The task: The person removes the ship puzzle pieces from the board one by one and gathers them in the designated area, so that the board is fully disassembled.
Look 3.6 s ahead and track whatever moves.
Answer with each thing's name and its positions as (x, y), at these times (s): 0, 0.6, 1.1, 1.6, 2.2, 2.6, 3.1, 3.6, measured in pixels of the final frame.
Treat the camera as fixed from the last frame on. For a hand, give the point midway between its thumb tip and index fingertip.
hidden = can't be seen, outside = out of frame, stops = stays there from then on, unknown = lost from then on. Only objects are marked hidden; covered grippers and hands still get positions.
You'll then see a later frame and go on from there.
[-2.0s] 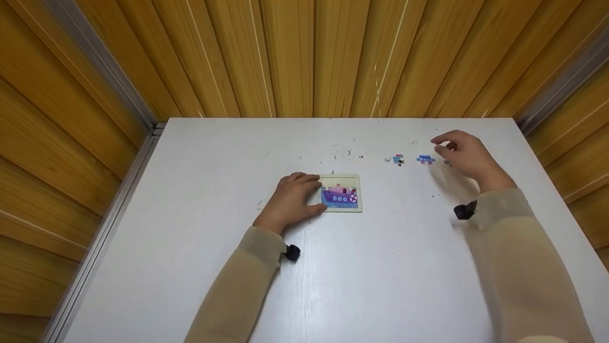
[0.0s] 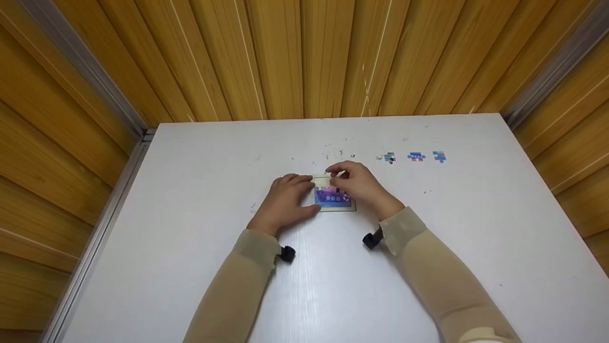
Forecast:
right hand: (333, 179) (331, 192) (329, 194) (330, 194) (330, 194) (330, 193) (330, 191) (335, 183)

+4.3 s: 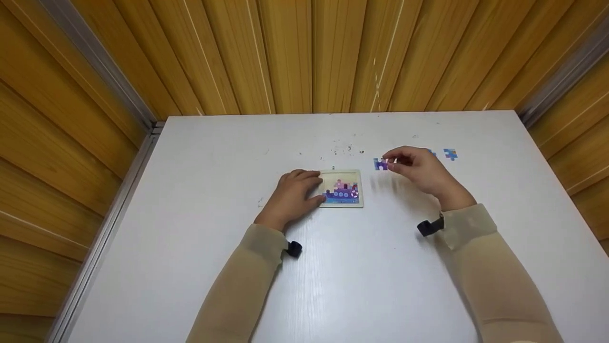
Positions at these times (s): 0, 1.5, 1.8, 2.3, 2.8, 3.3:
purple and blue ship bow puzzle piece: (381, 164) (404, 176) stops
right hand: (391, 165) (414, 176) (414, 177) (415, 178) (414, 174) (407, 160)

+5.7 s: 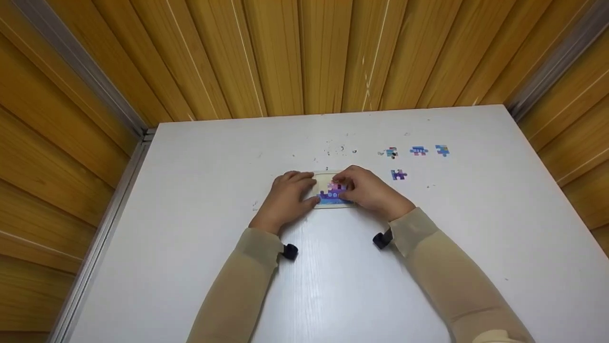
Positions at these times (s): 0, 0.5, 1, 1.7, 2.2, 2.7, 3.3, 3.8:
pink and purple ship cabin puzzle piece: (334, 189) (333, 189) (335, 188) (335, 187) (335, 187) (336, 181) (339, 173) (352, 163)
right hand: (340, 191) (340, 189) (340, 189) (340, 188) (340, 188) (341, 181) (344, 172) (357, 164)

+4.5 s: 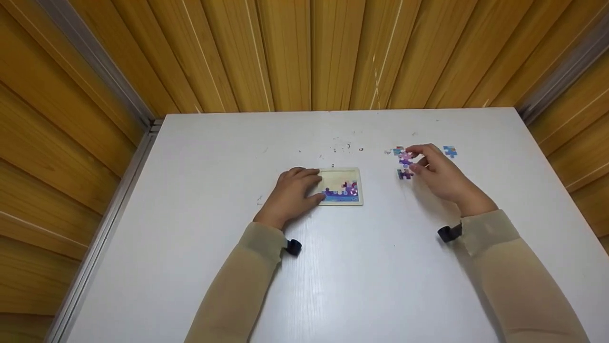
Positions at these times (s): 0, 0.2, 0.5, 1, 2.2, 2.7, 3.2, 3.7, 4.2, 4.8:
pink and purple ship cabin puzzle piece: (405, 159) (420, 161) (433, 164) (434, 173) stops
right hand: (412, 160) (426, 161) (439, 164) (440, 172) (440, 175) (420, 161) (395, 147) (375, 160) (362, 173) (357, 180)

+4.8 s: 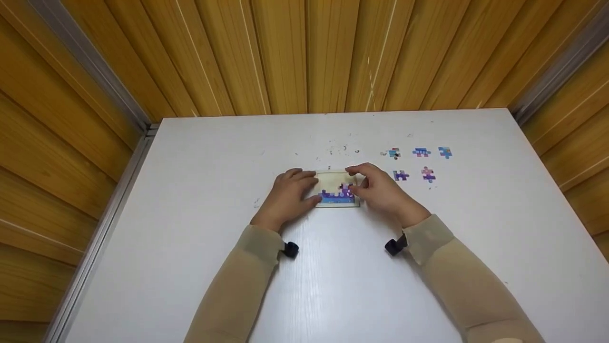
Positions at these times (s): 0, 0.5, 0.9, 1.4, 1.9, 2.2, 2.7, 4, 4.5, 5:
purple ship stern puzzle piece: (346, 188) (347, 188) (347, 188) (346, 188) (347, 188) (346, 188) (346, 187) (346, 185) (363, 169) (403, 160)
right hand: (353, 182) (352, 189) (350, 193) (350, 192) (350, 191) (350, 193) (350, 191) (351, 186) (369, 172) (409, 163)

